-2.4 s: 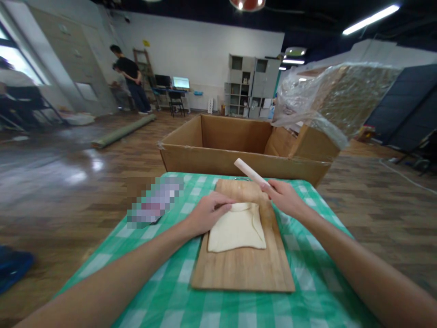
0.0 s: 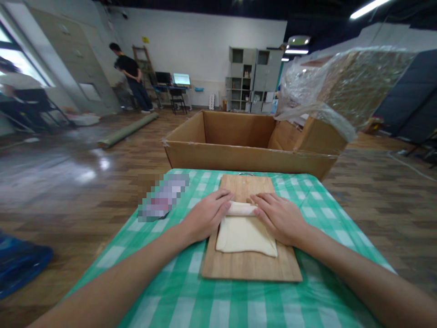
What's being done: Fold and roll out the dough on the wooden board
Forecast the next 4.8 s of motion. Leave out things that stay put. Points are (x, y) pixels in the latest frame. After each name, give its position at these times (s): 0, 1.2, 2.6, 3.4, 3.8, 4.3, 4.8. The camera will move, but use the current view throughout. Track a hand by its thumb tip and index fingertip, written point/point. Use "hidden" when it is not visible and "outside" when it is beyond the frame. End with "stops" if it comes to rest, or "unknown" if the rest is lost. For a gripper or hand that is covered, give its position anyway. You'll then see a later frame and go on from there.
pale square sheet of dough: (246, 232) (246, 232) (246, 232) (246, 232) (246, 232) (249, 228) (259, 186)
light wooden rolling pin: (243, 210) (246, 232) (252, 254) (247, 204) (245, 207) (277, 191) (299, 170)
left hand: (229, 204)/(236, 196) (242, 232)/(242, 203) (252, 302)/(241, 237) (247, 180)/(242, 184) (220, 171)/(230, 179) (243, 205)/(235, 208) (248, 182)/(245, 182)
right hand: (255, 211)/(250, 201) (262, 245)/(253, 223) (266, 296)/(269, 244) (258, 190)/(257, 190) (256, 217)/(253, 203) (272, 205)/(273, 204) (276, 188)/(280, 186)

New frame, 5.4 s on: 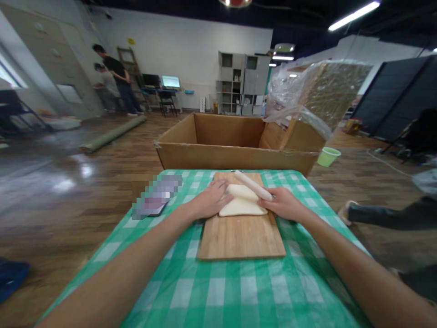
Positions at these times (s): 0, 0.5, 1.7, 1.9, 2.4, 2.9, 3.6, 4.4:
pale square sheet of dough: (241, 201) (241, 208) (247, 211) (247, 212) (238, 210) stops
light wooden rolling pin: (260, 191) (263, 195) (257, 205) (256, 207) (269, 192) (262, 191) (244, 181) (244, 177)
left hand: (233, 197)/(231, 186) (241, 214)/(241, 190) (257, 220)/(254, 200) (257, 220)/(253, 199) (228, 194)/(230, 192) (235, 197)/(235, 193) (240, 195)/(235, 195) (235, 191)/(233, 195)
right hand: (260, 202)/(261, 203) (260, 214)/(265, 211) (262, 236)/(269, 222) (262, 233)/(270, 222) (261, 203)/(263, 198) (255, 202)/(255, 198) (243, 196)/(250, 195) (238, 192)/(244, 188)

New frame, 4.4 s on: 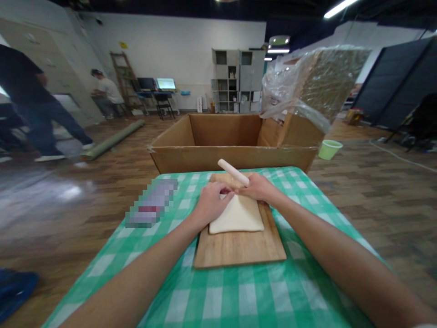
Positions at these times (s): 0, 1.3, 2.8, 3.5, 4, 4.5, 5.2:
light wooden rolling pin: (240, 178) (252, 182) (251, 200) (247, 206) (247, 205) (253, 203) (255, 208)
left hand: (232, 193)/(230, 196) (216, 205)/(211, 203) (224, 247)/(217, 232) (239, 234)/(223, 227) (241, 230)/(224, 226) (244, 231)/(233, 233) (253, 231)/(243, 237)
right hand: (235, 193)/(242, 189) (249, 199)/(261, 195) (251, 232)/(260, 213) (238, 235)/(259, 220) (240, 231)/(259, 218) (249, 230)/(264, 222) (261, 234)/(267, 229)

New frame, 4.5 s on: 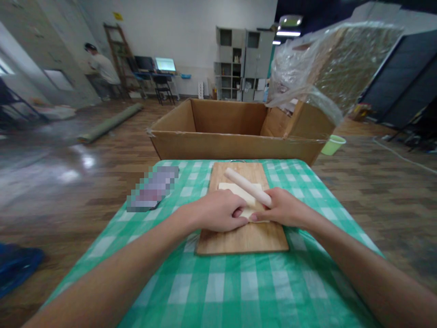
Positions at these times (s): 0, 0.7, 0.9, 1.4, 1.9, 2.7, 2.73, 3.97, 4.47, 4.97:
light wooden rolling pin: (257, 193) (258, 198) (267, 196) (271, 190) (271, 182) (282, 201) (281, 202) (274, 194) stops
left hand: (247, 220)/(236, 222) (256, 221)/(244, 226) (257, 221)/(243, 227) (263, 225)/(262, 196) (261, 217)/(258, 192) (246, 200)/(241, 183) (243, 198)/(240, 182) unknown
right hand: (252, 220)/(266, 213) (263, 224)/(270, 220) (267, 223)/(276, 218) (261, 210)/(274, 205) (258, 189)/(275, 196) (275, 191)/(282, 202) (275, 190)/(282, 202) (203, 206)/(214, 182) (191, 216)/(210, 183) (193, 240)/(202, 206)

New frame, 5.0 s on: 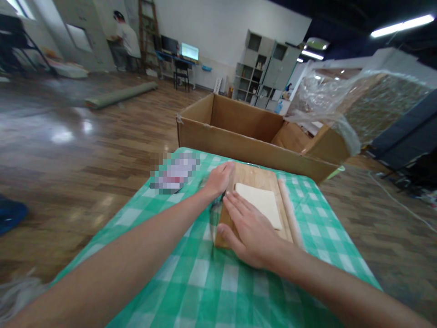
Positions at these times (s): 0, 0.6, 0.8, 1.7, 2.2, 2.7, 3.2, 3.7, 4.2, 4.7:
pale square sheet of dough: (260, 205) (249, 207) (249, 205) (250, 206) (253, 201) (256, 198) (257, 196) (255, 200) (250, 203) (252, 202)
left hand: (233, 165)/(237, 167) (245, 188)/(243, 189) (246, 188)/(241, 191) (229, 213)/(237, 206) (231, 223)/(244, 210) (249, 240)/(245, 215) (248, 240)/(245, 219) (245, 230)/(247, 222) (244, 230)/(245, 216) (250, 238)/(252, 224)
right hand: (219, 229)/(224, 200) (254, 202)/(251, 185) (250, 209)/(252, 184) (248, 219)/(243, 191) (245, 223)/(234, 200) (242, 225)/(232, 198) (240, 218)/(233, 193) (237, 210)/(233, 188) stops

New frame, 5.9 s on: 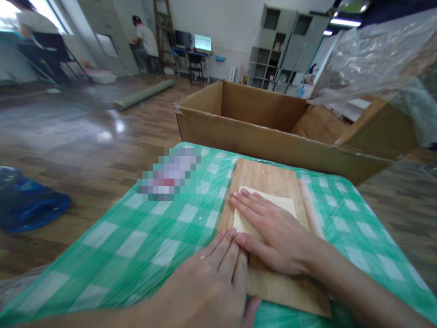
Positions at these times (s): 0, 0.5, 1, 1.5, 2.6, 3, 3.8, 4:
left hand: (253, 297)/(254, 258) (255, 290)/(249, 254) (254, 290)/(247, 256) (250, 302)/(247, 258) (238, 243)/(239, 243) (239, 255)/(250, 224) (235, 245)/(245, 240) (237, 242)/(248, 236)
right hand: (237, 240)/(230, 201) (239, 239)/(234, 203) (239, 244)/(230, 209) (241, 258)/(226, 222) (239, 254)/(220, 240) (249, 251)/(237, 223) (250, 267)/(238, 253) (255, 269)/(234, 252)

